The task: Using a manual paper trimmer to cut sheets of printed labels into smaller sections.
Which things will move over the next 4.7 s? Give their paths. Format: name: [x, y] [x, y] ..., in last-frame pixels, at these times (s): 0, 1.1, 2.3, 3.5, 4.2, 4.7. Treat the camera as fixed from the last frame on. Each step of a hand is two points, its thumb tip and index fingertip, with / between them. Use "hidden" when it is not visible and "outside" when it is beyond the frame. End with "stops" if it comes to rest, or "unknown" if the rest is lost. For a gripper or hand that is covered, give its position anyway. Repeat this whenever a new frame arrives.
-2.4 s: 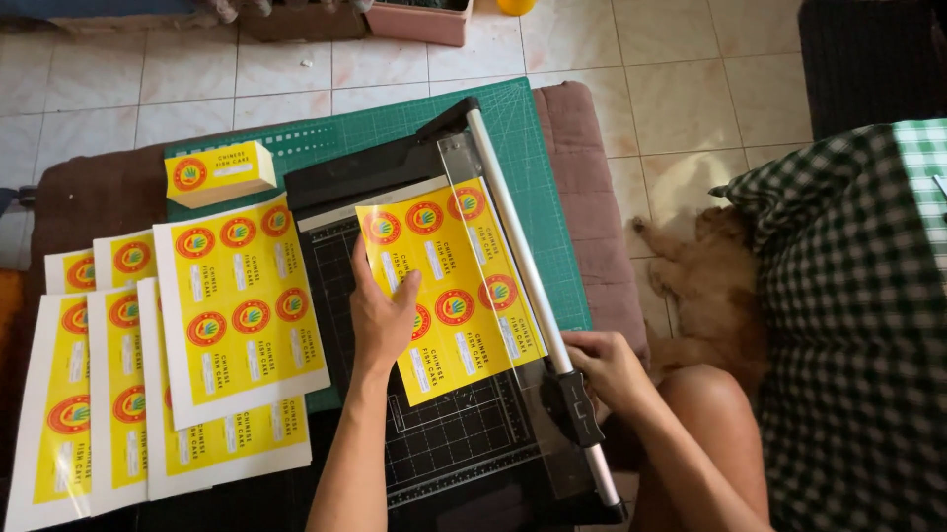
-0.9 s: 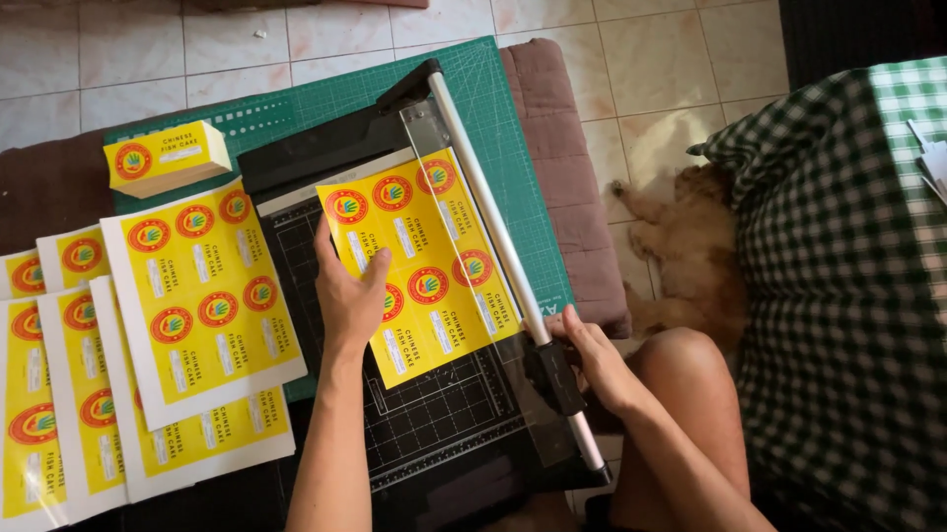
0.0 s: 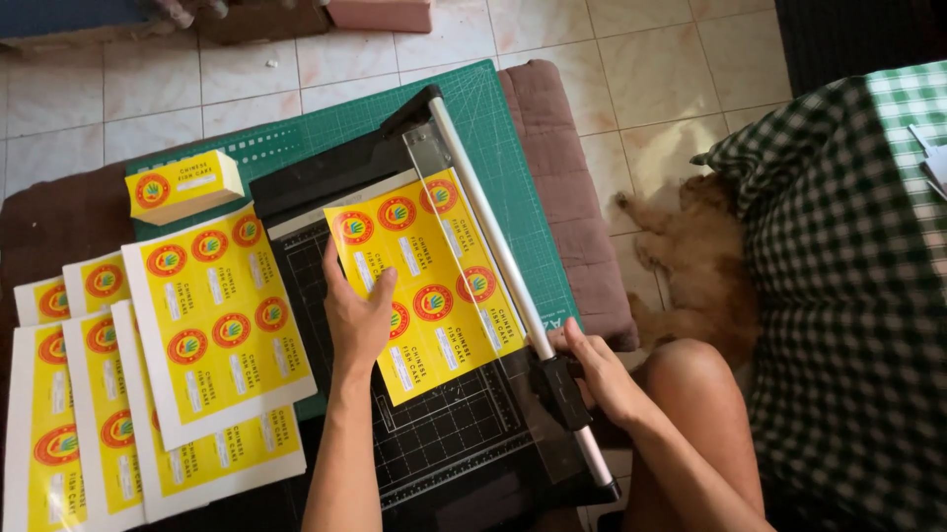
left hand: [392, 276]/[338, 241] [389, 273]/[334, 243] [392, 274]/[339, 241] [393, 275]/[338, 243] [440, 198]/[386, 135] [450, 191]/[383, 117]
right hand: [564, 311]/[528, 356] [503, 229]/[496, 218] [453, 196]/[455, 197] [452, 197]/[456, 199] [455, 197]/[455, 191] [464, 206]/[466, 205]

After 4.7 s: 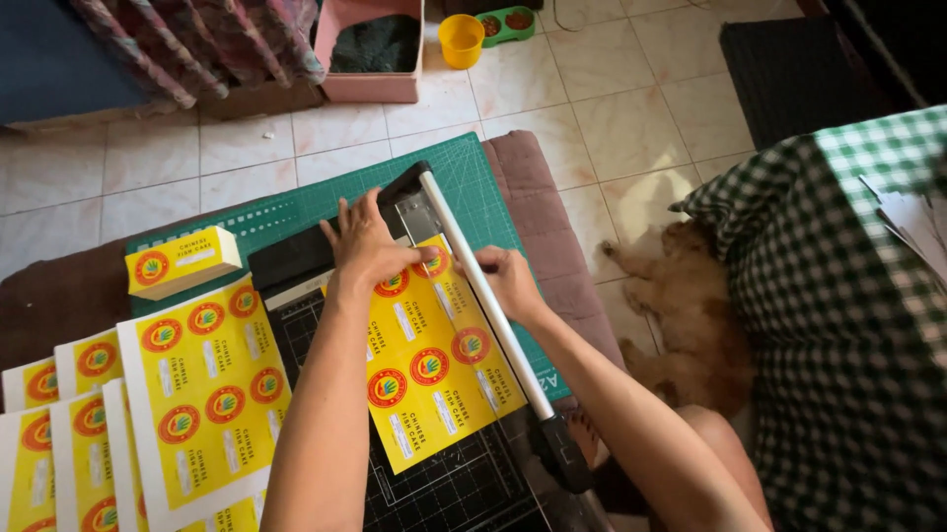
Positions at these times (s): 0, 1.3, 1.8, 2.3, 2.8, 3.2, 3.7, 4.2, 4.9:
yellow label sheet: [428, 352] [425, 350] [426, 350] [426, 349] [428, 354] [421, 358] [428, 364] [398, 424] [347, 420]
black trimmer blade slider: [562, 452] [564, 453] [553, 449] [531, 387] [444, 211] [434, 202] [434, 202] [432, 211] [470, 279]
left hand: [442, 257]/[377, 191] [442, 255]/[375, 191] [441, 253]/[373, 193] [443, 249]/[377, 190] [414, 261]/[379, 191] [419, 262]/[373, 206] [423, 380]/[384, 332] [456, 445]/[438, 371] [426, 406]/[364, 359]
right hand: [456, 270]/[457, 269] [569, 421]/[590, 463] [542, 463]/[568, 433] [520, 394]/[549, 394] [423, 218]/[454, 213] [472, 242]/[483, 239] [507, 300]/[500, 293] [434, 263]/[437, 223] [464, 292]/[465, 249]

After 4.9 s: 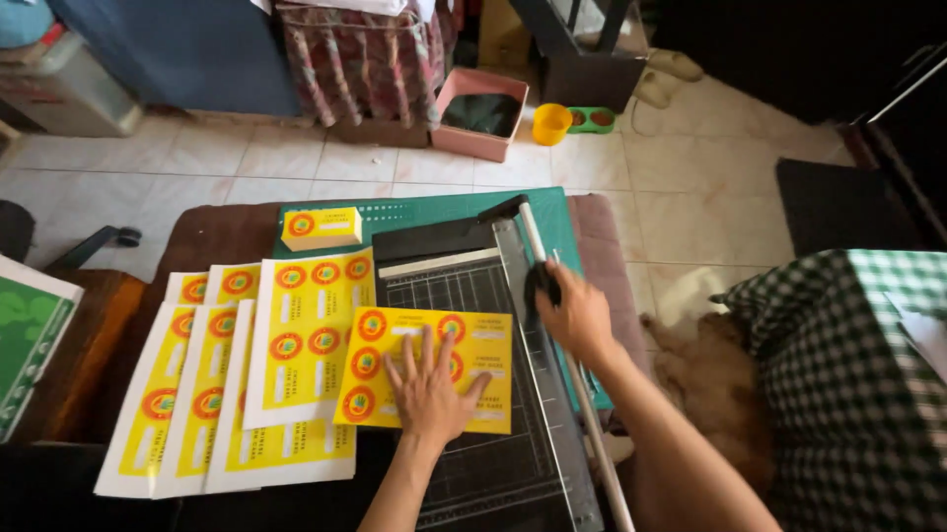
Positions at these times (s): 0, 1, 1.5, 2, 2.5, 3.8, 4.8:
yellow label sheet: [426, 369] [433, 387] [434, 376] [404, 368] [462, 340] [542, 301] [542, 301]
black trimmer blade slider: [543, 290] [588, 419] [588, 419] [579, 403] [579, 406] [588, 422] [588, 422]
left hand: [492, 373]/[448, 327] [387, 361]/[378, 370] [398, 410]/[378, 402] [361, 369]/[345, 378] [425, 342]/[409, 358] [495, 340]/[484, 289] [491, 334]/[486, 280]
right hand: [540, 293]/[548, 262] [487, 379]/[513, 326] [492, 361]/[503, 351] [531, 394]/[565, 311] [542, 392]/[563, 309] [574, 282]/[580, 286] [576, 282]/[580, 288]

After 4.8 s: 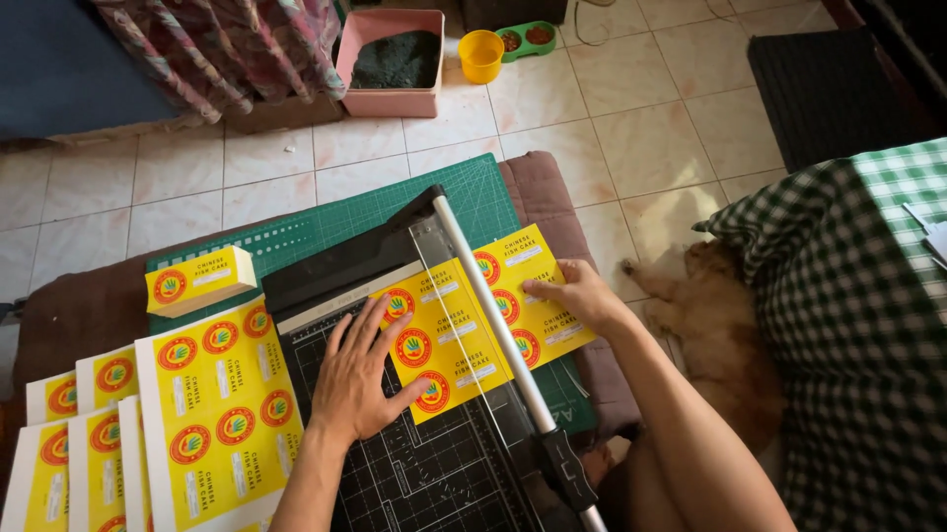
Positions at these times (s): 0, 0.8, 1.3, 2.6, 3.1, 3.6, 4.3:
left hand: [428, 381]/[409, 313] [432, 385]/[408, 317] [433, 387]/[409, 319] [433, 387]/[409, 319] [434, 389]/[410, 320] [471, 349]/[436, 282] [449, 335]/[411, 294]

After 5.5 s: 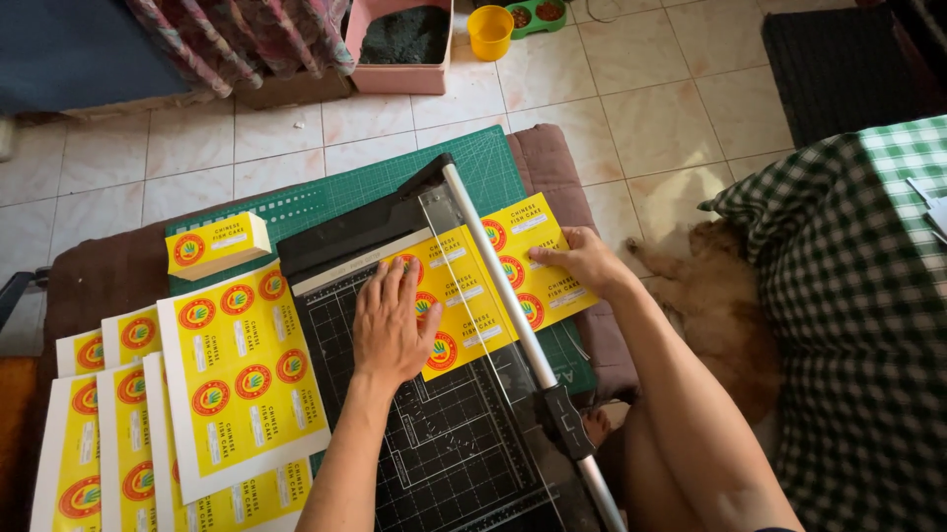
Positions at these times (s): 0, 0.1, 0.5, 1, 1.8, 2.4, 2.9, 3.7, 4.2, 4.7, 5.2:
yellow label sheet: [490, 285] [490, 286] [489, 286] [486, 288] [489, 287] [487, 290] [492, 288] [493, 285] [535, 259] [551, 248] [531, 401]
yellow three-label section: hidden hidden hidden hidden hidden hidden hidden hidden [452, 308] [429, 337] [385, 436]
black trimmer blade slider: [564, 423] [564, 423] [564, 423] [564, 423] [519, 349] [519, 348] [527, 342] [467, 208] [451, 194] stops
left hand: [439, 304]/[417, 263] [442, 295]/[419, 263] [468, 280]/[415, 253] [465, 295]/[397, 186] [470, 286]/[397, 188] [457, 250]/[389, 168] [462, 244]/[399, 182] [437, 245]/[403, 197] [450, 250]/[399, 187] [447, 378]/[416, 329] [495, 417]/[485, 411]
right hand: [524, 255]/[532, 254] [524, 256]/[532, 254] [524, 255]/[532, 253] [549, 255]/[581, 213] [494, 354]/[529, 290] [470, 360]/[480, 339] [518, 352]/[547, 354] [450, 218]/[476, 213] [541, 259]/[571, 238] [566, 252]/[580, 237] [547, 404]/[548, 366]

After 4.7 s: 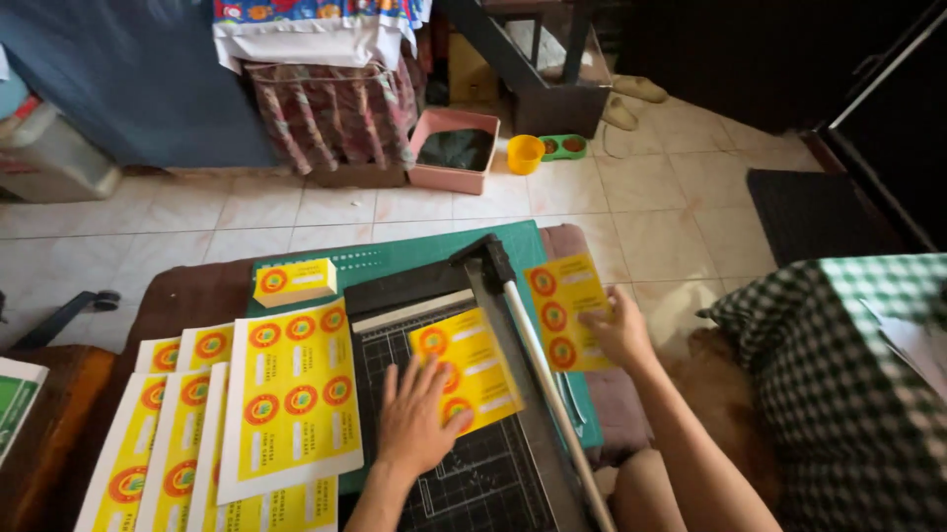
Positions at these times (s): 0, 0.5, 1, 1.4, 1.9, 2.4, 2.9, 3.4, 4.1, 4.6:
yellow label sheet: [571, 313] [557, 408] [534, 439] [515, 483] outside [463, 505] [452, 473] [412, 335] [410, 344] [431, 361]
yellow three-label section: [465, 371] [432, 435] stops
black trimmer blade slider: [497, 262] [497, 262] [497, 262] [497, 262] [497, 262] [497, 262] [497, 262] [495, 258] [566, 432] [554, 421]
left hand: [475, 410]/[453, 365] [533, 405]/[522, 409] [478, 421]/[476, 394] [465, 502]/[476, 477] outside outside/[443, 511] [434, 490]/[426, 477] [414, 343]/[400, 347] [405, 355]/[394, 358] [428, 366]/[411, 365]
right hand: [583, 318]/[596, 307] [568, 416]/[570, 390] [544, 442]/[553, 417] [532, 519]/[539, 481] [483, 486]/[483, 491] [489, 530]/[498, 480] [514, 452]/[505, 438] [480, 263]/[510, 255] [561, 443]/[585, 439] [515, 418]/[526, 339]

